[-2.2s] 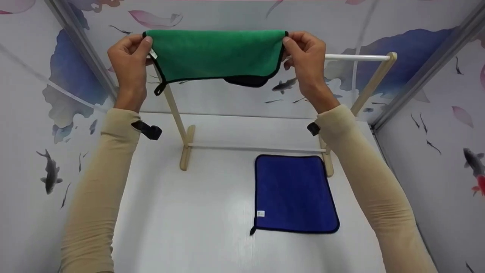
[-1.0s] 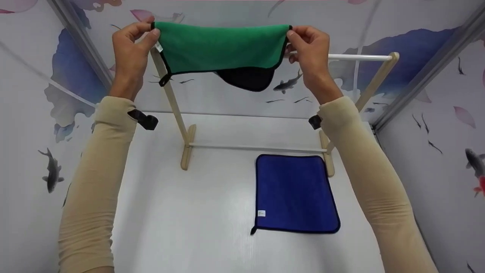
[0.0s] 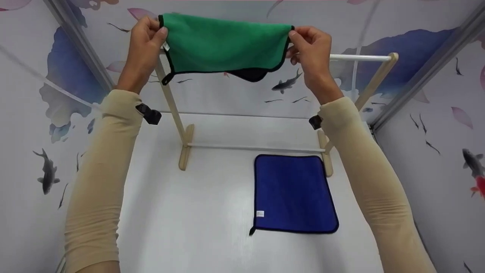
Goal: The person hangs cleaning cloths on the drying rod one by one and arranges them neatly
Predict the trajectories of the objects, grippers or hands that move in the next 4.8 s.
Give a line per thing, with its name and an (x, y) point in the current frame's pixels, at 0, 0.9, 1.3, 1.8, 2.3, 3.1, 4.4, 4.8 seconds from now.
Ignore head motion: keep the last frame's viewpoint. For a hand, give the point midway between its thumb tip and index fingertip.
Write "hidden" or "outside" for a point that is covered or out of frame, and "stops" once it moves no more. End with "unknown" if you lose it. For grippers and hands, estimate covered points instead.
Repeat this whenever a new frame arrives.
green cleaning cloth: (227, 46) (215, 65) (215, 71) stops
left hand: (169, 32) (161, 51) (162, 56) (161, 61) (160, 65) (163, 70) (166, 96) (169, 103)
right hand: (292, 36) (278, 52) (279, 64) (280, 71) (278, 80) (280, 87) (301, 128) (300, 140)

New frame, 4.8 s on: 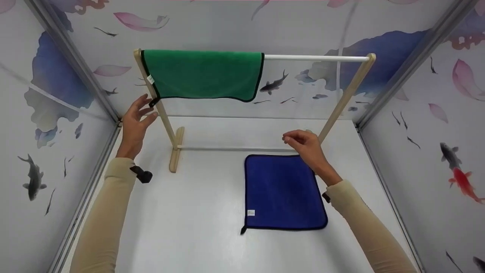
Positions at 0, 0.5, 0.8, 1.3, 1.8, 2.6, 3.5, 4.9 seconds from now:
left hand: (157, 105) (163, 109) (164, 111) stops
right hand: (287, 139) (289, 157) (293, 165) (296, 175) (297, 183) (293, 186) (291, 188) (293, 191)

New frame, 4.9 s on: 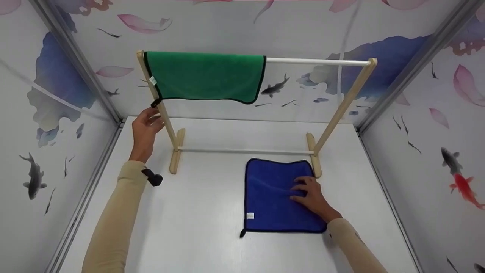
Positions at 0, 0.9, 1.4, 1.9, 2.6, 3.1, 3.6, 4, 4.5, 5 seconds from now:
blue cleaning cloth: (283, 196) (283, 196) (282, 195) (281, 195) (281, 193) (285, 188) (296, 182) (301, 174) (303, 170) (306, 163)
right hand: (293, 195) (294, 195) (295, 192) (295, 190) (299, 183) (305, 176) (312, 168) (317, 161) (319, 156) (323, 148)

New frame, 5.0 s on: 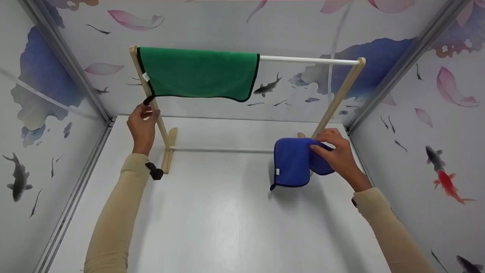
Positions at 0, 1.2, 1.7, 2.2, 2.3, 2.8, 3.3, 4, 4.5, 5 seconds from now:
blue cleaning cloth: (299, 160) (306, 142) (304, 133) (305, 129) (306, 128) (307, 120) (310, 112) (315, 101) (323, 84) (330, 74)
right hand: (315, 145) (323, 125) (322, 114) (322, 110) (322, 108) (324, 99) (329, 90) (337, 73) (346, 53) (353, 36)

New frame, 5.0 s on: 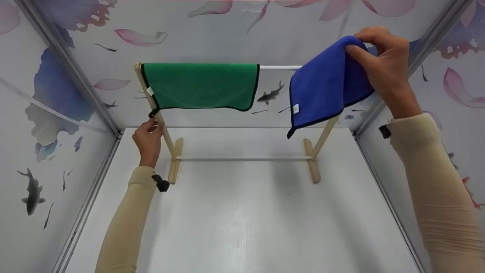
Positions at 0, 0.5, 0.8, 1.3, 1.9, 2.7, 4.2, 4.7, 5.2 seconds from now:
blue cleaning cloth: (330, 81) (331, 74) (329, 72) (330, 61) (328, 50) (317, 63) (315, 66) (314, 70) (311, 72)
left hand: (164, 121) (164, 121) (164, 121) (164, 120) (164, 121) (165, 120) (164, 120) (172, 135) (214, 133)
right hand: (351, 43) (351, 32) (349, 31) (352, 17) (353, 11) (333, 26) (332, 36) (333, 48) (335, 53)

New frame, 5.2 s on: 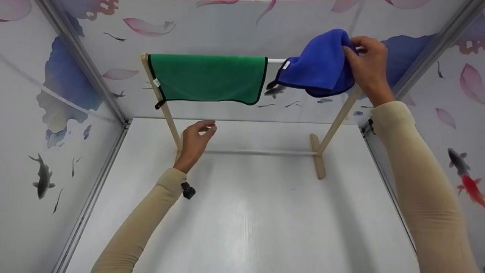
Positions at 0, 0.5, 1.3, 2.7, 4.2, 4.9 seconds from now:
left hand: (219, 125) (239, 119) (260, 102) (278, 78) (279, 58) (283, 61)
right hand: (346, 46) (349, 50) (347, 52) (346, 53) (346, 52) (345, 64)

